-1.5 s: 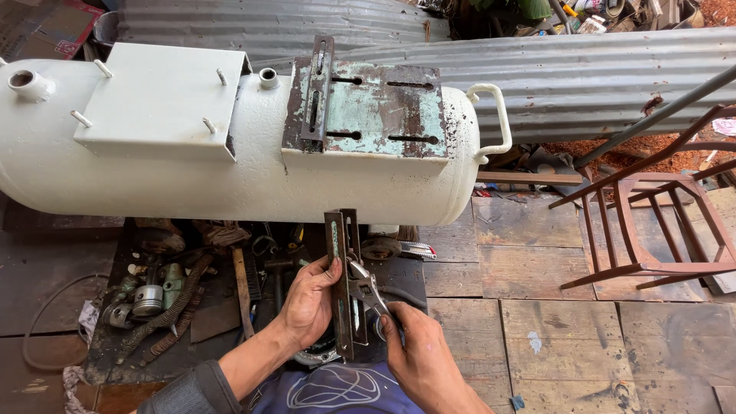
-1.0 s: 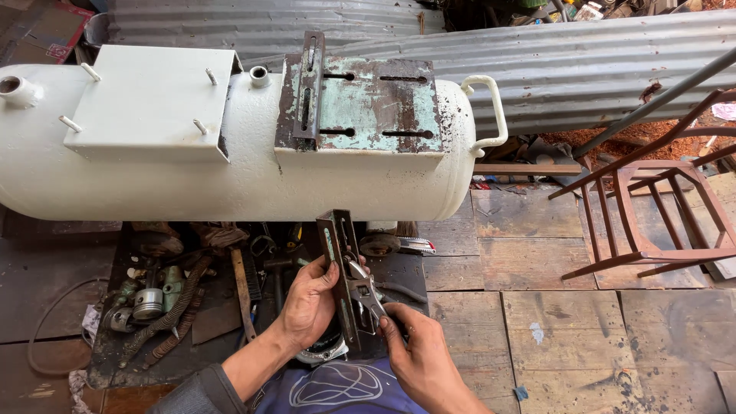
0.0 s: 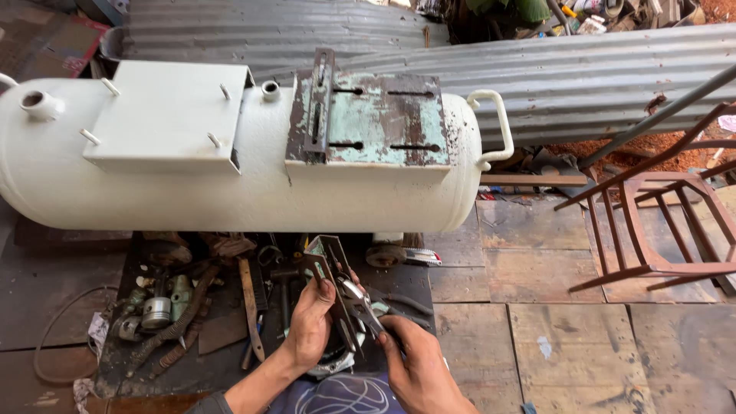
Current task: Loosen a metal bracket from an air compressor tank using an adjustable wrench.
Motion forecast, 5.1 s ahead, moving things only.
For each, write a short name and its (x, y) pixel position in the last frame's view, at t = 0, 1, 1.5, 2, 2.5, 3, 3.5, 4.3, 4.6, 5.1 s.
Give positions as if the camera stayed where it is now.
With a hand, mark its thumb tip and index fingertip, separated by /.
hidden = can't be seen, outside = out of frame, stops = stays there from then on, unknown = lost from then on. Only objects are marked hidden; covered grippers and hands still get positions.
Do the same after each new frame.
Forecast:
rusty slotted metal channel bracket: (339, 296) (344, 291) (337, 300) (335, 310) (317, 324) (319, 322) (315, 327) (309, 338) (307, 341) (304, 363)
adjustable wrench: (368, 316) (377, 315) (378, 307) (388, 307) (375, 318) (364, 322) (365, 319) (358, 319) (359, 317) (363, 334)
left hand: (324, 278)/(346, 270) (325, 275)/(346, 263) (327, 269)/(351, 271) (347, 274)/(345, 291) (342, 281)/(329, 308) (339, 271)/(340, 304) (338, 276)/(319, 307) (330, 274)/(305, 319) (334, 280)/(308, 323) (348, 308)/(321, 340)
right hand: (383, 335)/(379, 328) (388, 332)/(386, 318) (393, 326)/(389, 311) (402, 315)/(398, 303) (389, 318)/(377, 303) (374, 334)/(360, 325) (374, 335)/(369, 323) (384, 343)/(367, 312) (391, 341)/(368, 309) (394, 346)/(378, 324)

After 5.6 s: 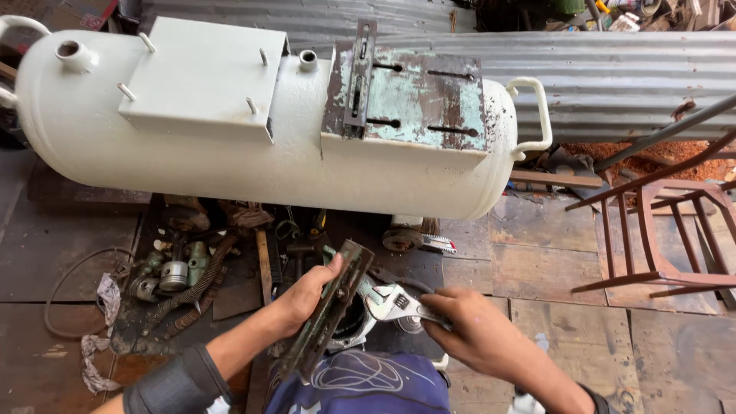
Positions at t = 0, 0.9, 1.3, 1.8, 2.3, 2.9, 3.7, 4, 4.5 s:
rusty slotted metal channel bracket: (328, 310) (351, 273) (362, 273) (371, 273) (383, 274) (364, 279) (389, 275) (386, 266) (418, 280)
adjustable wrench: (411, 307) (377, 291) (383, 293) (390, 303) (394, 307) (409, 319) (414, 298) (414, 292) (413, 329)
left hand: (335, 252)/(347, 294) (316, 240)/(364, 253) (331, 247)/(373, 261) (358, 252)/(374, 267) (396, 267)/(375, 267) (344, 229)/(376, 264) (350, 249)/(403, 255) (351, 251)/(404, 260) (415, 286)/(414, 273)
right hand: (428, 327)/(423, 305) (382, 313)/(384, 311) (386, 319)/(393, 311) (389, 329)/(399, 309) (384, 327)/(386, 327) (417, 344)/(423, 333) (410, 319)/(417, 301) (412, 317)/(417, 299) (411, 340)/(411, 315)

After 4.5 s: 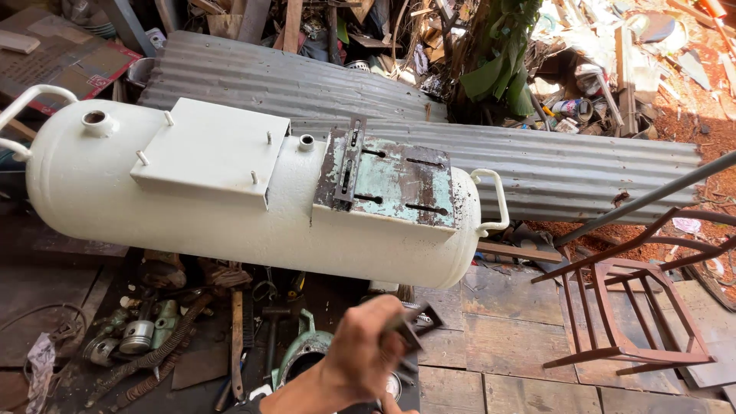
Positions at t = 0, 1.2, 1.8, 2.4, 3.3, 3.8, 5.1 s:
rusty slotted metal channel bracket: (405, 334) (384, 319) (358, 338) (354, 338) (352, 339) (359, 334) (374, 323)
adjustable wrench: (391, 389) (394, 360) (408, 367) (453, 338) (445, 338) (438, 343) (384, 353)
left hand: (403, 339)/(400, 328) (372, 307)/(379, 326) (334, 277)/(371, 311) (339, 280)/(367, 323) (339, 283)/(364, 325) (341, 277)/(372, 314) (355, 279)/(373, 315)
right hand: (389, 401)/(389, 373) (397, 381)/(403, 362) (401, 390)/(390, 393) (463, 338)/(440, 369) (459, 339)/(434, 366) (453, 348)/(434, 370) (387, 368)/(383, 368)

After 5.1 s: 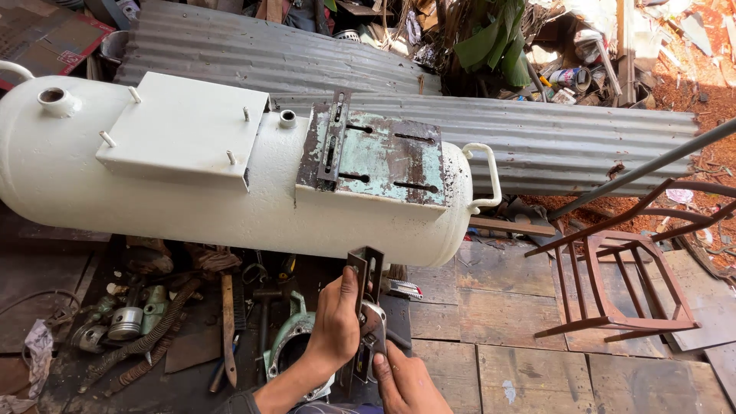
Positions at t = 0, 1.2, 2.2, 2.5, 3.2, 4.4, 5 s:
rusty slotted metal channel bracket: (363, 308) (357, 309) (361, 305) (360, 306) (367, 308) (375, 297) (366, 312)
adjustable wrench: (376, 337) (396, 334) (380, 327) (379, 330) (384, 331) (380, 334) (370, 348)
left hand: (343, 265)/(363, 300) (334, 257)/(368, 291) (330, 271)/(370, 288) (334, 273)/(365, 290) (343, 278)/(370, 293) (372, 275)/(365, 302) (369, 300)/(345, 326)
right hand: (379, 352)/(375, 352) (401, 339)/(403, 376) (379, 342)/(373, 332) (376, 341)/(372, 356) (377, 343)/(373, 333) (377, 345)/(380, 362) (372, 359)/(384, 391)

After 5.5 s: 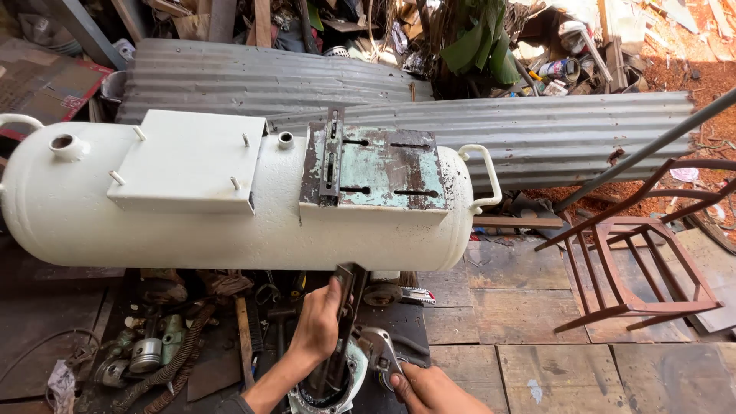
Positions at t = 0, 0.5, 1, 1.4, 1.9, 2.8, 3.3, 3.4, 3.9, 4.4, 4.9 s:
rusty slotted metal channel bracket: (342, 322) (362, 315) (360, 311) (367, 305) (375, 315) (336, 320) (358, 316) (359, 318) (367, 321) (369, 335) (338, 312)
adjustable wrench: (385, 359) (380, 329) (382, 330) (382, 336) (379, 350) (376, 356) (376, 328) (377, 328) (378, 336) (374, 361) (390, 355)
left hand: (331, 277)/(348, 311) (330, 268)/(369, 289) (336, 276)/(362, 296) (353, 283)/(362, 312) (377, 306)/(360, 330) (318, 271)/(347, 303) (334, 270)/(352, 307) (335, 271)/(351, 307) (347, 280)/(364, 310) (373, 334)/(354, 337) (330, 284)/(341, 301)
right hand: (391, 381)/(403, 393) (381, 348)/(384, 354) (385, 348)/(391, 360) (383, 353)/(391, 362) (376, 367)/(386, 384) (382, 379)/(389, 387) (380, 345)/(385, 355) (380, 347)/(385, 354) (377, 353)/(373, 359) (372, 380)/(383, 397) (394, 376)/(400, 389)

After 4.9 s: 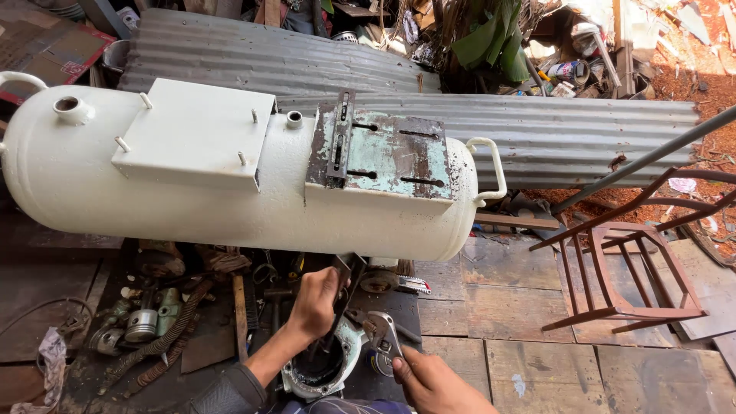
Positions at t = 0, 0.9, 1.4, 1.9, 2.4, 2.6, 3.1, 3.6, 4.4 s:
rusty slotted metal channel bracket: (339, 297) (356, 308) (354, 305) (351, 300) (351, 296) (352, 297) (363, 297) (371, 295) (377, 299)
adjustable wrench: (388, 342) (372, 321) (369, 321) (367, 321) (370, 315) (372, 316) (376, 319) (374, 330) (380, 334)
left hand: (333, 269)/(342, 286) (329, 264)/(361, 293) (331, 273)/(356, 284) (328, 273)/(353, 289) (328, 274)/(363, 281) (325, 271)/(365, 284) (346, 276)/(366, 293) (362, 276)/(364, 302) (375, 288)/(358, 311)
right hand: (392, 363)/(396, 375) (375, 338)/(375, 350) (366, 338)/(364, 339) (363, 338)/(359, 342) (372, 336)/(368, 332) (373, 333)/(369, 331) (378, 337)/(387, 352) (372, 355)/(372, 365) (384, 347)/(380, 351)

